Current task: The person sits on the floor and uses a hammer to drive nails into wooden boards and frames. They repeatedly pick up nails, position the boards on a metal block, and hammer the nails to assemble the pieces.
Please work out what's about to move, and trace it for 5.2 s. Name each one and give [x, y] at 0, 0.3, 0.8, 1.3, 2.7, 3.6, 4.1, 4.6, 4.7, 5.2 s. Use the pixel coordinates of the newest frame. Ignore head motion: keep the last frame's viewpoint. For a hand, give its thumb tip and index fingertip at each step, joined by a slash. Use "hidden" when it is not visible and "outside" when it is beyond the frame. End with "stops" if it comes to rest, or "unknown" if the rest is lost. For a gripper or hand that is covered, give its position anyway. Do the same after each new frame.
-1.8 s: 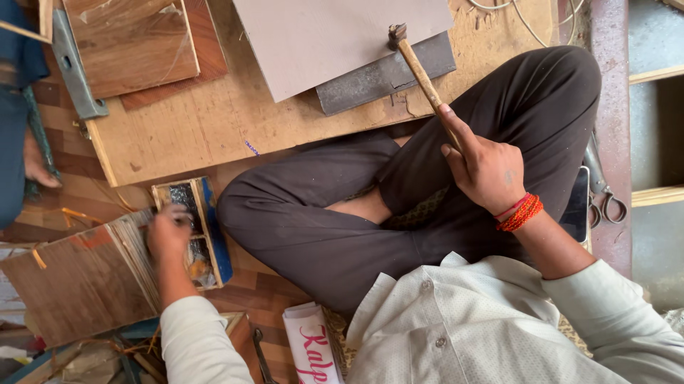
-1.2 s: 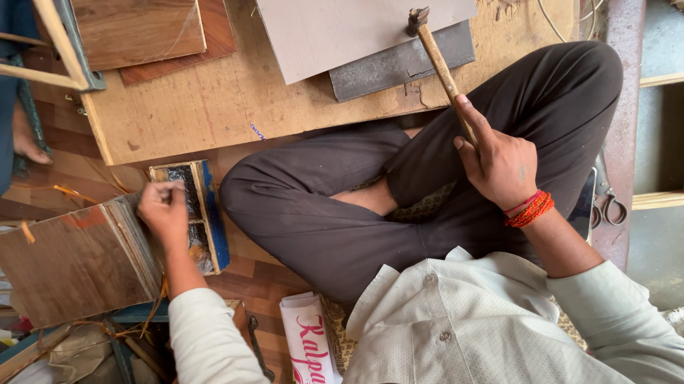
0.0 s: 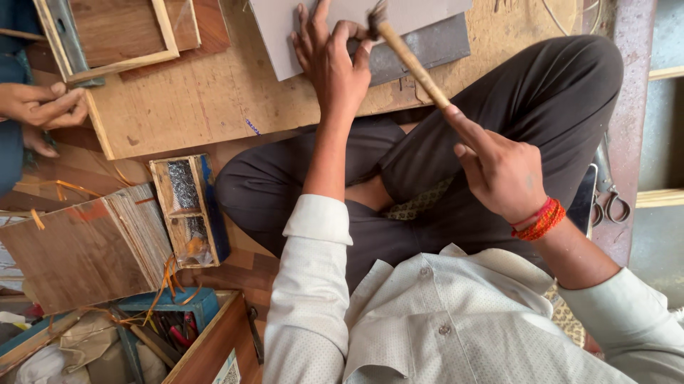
wooden-handled hammer: [419, 73] [420, 78] [415, 69] [427, 93] [441, 218] [411, 204] [470, 116] [472, 88] [452, 85] [419, 84]
framed grey panel: [347, 26] [347, 27] [346, 24] [346, 29] outside [365, 17] [365, 17] [367, 32] [362, 40] [357, 32]
left hand: [368, 42]/[358, 40] [350, 46]/[349, 17] [350, 48]/[344, 6] [350, 51]/[337, 4] [266, 47]/[230, 15] [187, 190]/[186, 188] [315, 85]/[311, 79] [372, 57]/[361, 58] stops
right hand: [463, 152]/[458, 112] [462, 151]/[459, 120] [461, 151]/[461, 122] [450, 170]/[451, 140] [428, 37]/outside [436, 233]/[418, 189] [497, 203]/[505, 149] [494, 158]/[502, 123] [483, 152]/[485, 118] [461, 149]/[456, 120]

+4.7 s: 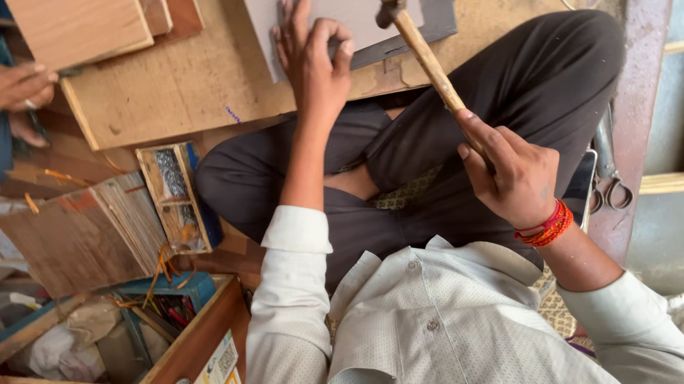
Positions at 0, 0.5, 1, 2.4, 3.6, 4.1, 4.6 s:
wooden-handled hammer: [433, 73] [396, 73] [409, 59] [412, 114] [424, 218] stops
framed grey panel: [329, 27] [324, 18] [328, 18] [321, 26] [545, 84] outside outside
left hand: [351, 40]/[338, 42] [352, 39]/[342, 39] [344, 48]/[330, 11] [342, 52]/[333, 22] [319, 68]/[307, 33] [259, 94]/[253, 76] [270, 124]/[268, 110]
right hand: [464, 145]/[464, 111] [440, 143]/[432, 113] [449, 138]/[439, 117] [441, 180]/[435, 143] [611, 111]/[606, 96] outside [652, 107]/[676, 101]

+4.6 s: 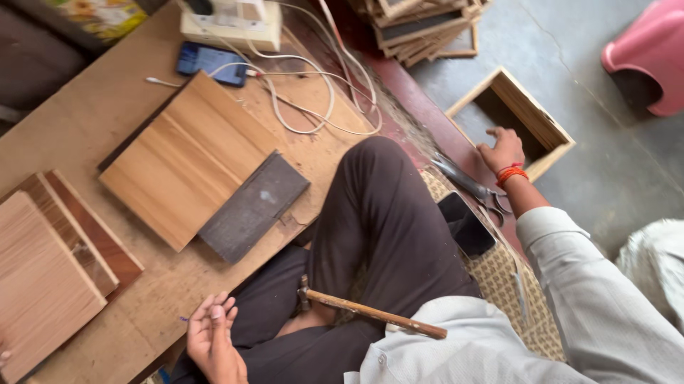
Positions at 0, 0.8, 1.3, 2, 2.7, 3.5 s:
open rectangular wooden frame: [510, 126] [510, 129] [440, 29] [290, 221] [262, 257] [184, 204]
left hand: [218, 309]/[214, 299] [235, 289]/[230, 279] [218, 280]/[214, 269] [138, 315]/[152, 279] [132, 345]/[150, 332] [45, 335]/[58, 316]
right hand: [472, 142]/[482, 131] [486, 149]/[490, 147] [511, 131]/[503, 108] [366, 291]/[331, 297] [377, 229]/[358, 212] [299, 164]/[273, 149]

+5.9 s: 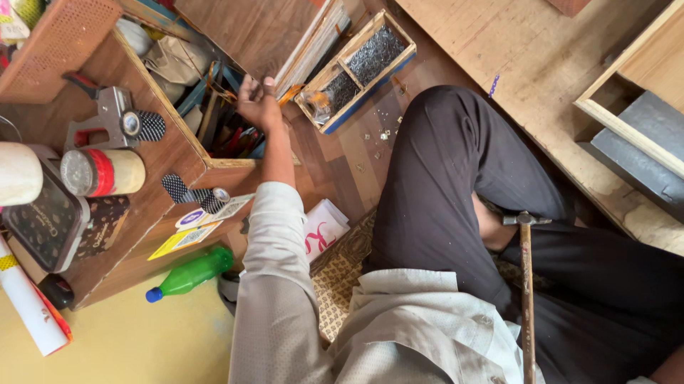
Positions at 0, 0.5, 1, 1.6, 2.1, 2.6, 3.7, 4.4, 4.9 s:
wooden-handled hammer: [527, 293] [527, 293] [527, 293] [527, 293] [527, 293] [527, 293] [527, 293] [527, 293] [532, 281]
dark brown wood-grain board: [251, 30] [241, 25] [250, 9] outside outside outside outside outside outside
left hand: [269, 71]/[246, 65] [245, 67]/[246, 68] [285, 66]/[285, 67] [587, 166]/[581, 149] [565, 126]/[586, 99] [541, 81]/[554, 60] [361, 76]/[366, 71] [438, 40]/[441, 33] outside

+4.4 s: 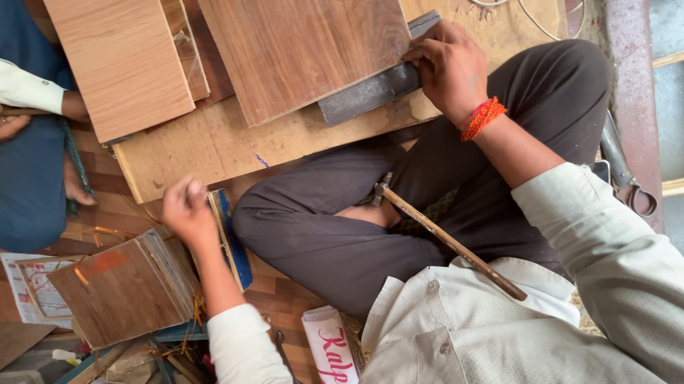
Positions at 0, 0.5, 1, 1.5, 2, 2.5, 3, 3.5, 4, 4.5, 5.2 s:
wooden-handled hammer: [449, 241] [422, 214] [474, 82] [438, 93] [467, 80] [441, 94] [445, 88] [395, 91] [397, 81] [402, 83] [404, 100]
dark brown wood-grain board: [305, 48] [305, 48] [306, 55] [308, 59] [313, 68] [306, 61] [314, 61] [372, 39] [345, 57] stops
left hand: [199, 181]/[195, 177] [391, 59]/[385, 54] [397, 60]/[389, 59] [398, 59]/[390, 60] [388, 69]/[380, 38] [387, 70]/[379, 43] [276, 125]/[265, 109] [315, 97]/[307, 87] [195, 203]/[189, 196] [207, 210]/[202, 206] [280, 115]/[279, 112]
right hand: [422, 59]/[409, 58] [434, 245]/[413, 194] [491, 154]/[498, 110] [473, 157]/[471, 120] [479, 144]/[479, 113] [473, 158]/[458, 114] [474, 152]/[459, 106] [428, 151]/[413, 113] [420, 141]/[405, 110] [423, 141]/[413, 112] [430, 161]/[421, 117]

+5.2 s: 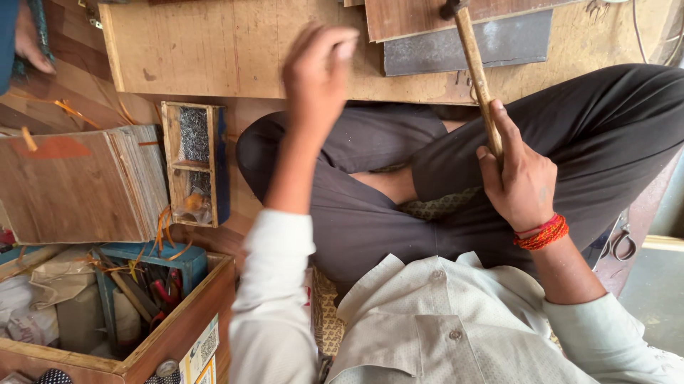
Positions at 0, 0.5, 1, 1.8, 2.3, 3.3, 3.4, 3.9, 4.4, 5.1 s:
wooden-handled hammer: [477, 77] [439, 78] [478, 62] [454, 81] [654, 68] [559, 79] [526, 83] [518, 75] [535, 77] [589, 85]
dark brown wood-grain board: [460, 14] [458, 15] [466, 7] [469, 7] [482, 0] [482, 0] [482, 0] [482, 0] [469, 2] [462, 0]
left hand: [345, 43]/[345, 38] [404, 35]/[392, 27] [388, 29]/[381, 2] [384, 35]/[372, 3] [213, 106]/[212, 99] [201, 106]/[199, 103] [223, 84]/[220, 83] [279, 55]/[274, 39] [468, 18]/[458, 12] [449, 15]/[457, 1]
right hand: [482, 151]/[498, 102] [480, 157]/[480, 116] [493, 151]/[505, 115] [488, 153]/[482, 121] [610, 147]/[656, 100] [557, 164]/[581, 117] [536, 165]/[555, 120] [525, 156]/[544, 116] [540, 156]/[557, 120] [558, 156]/[585, 128]

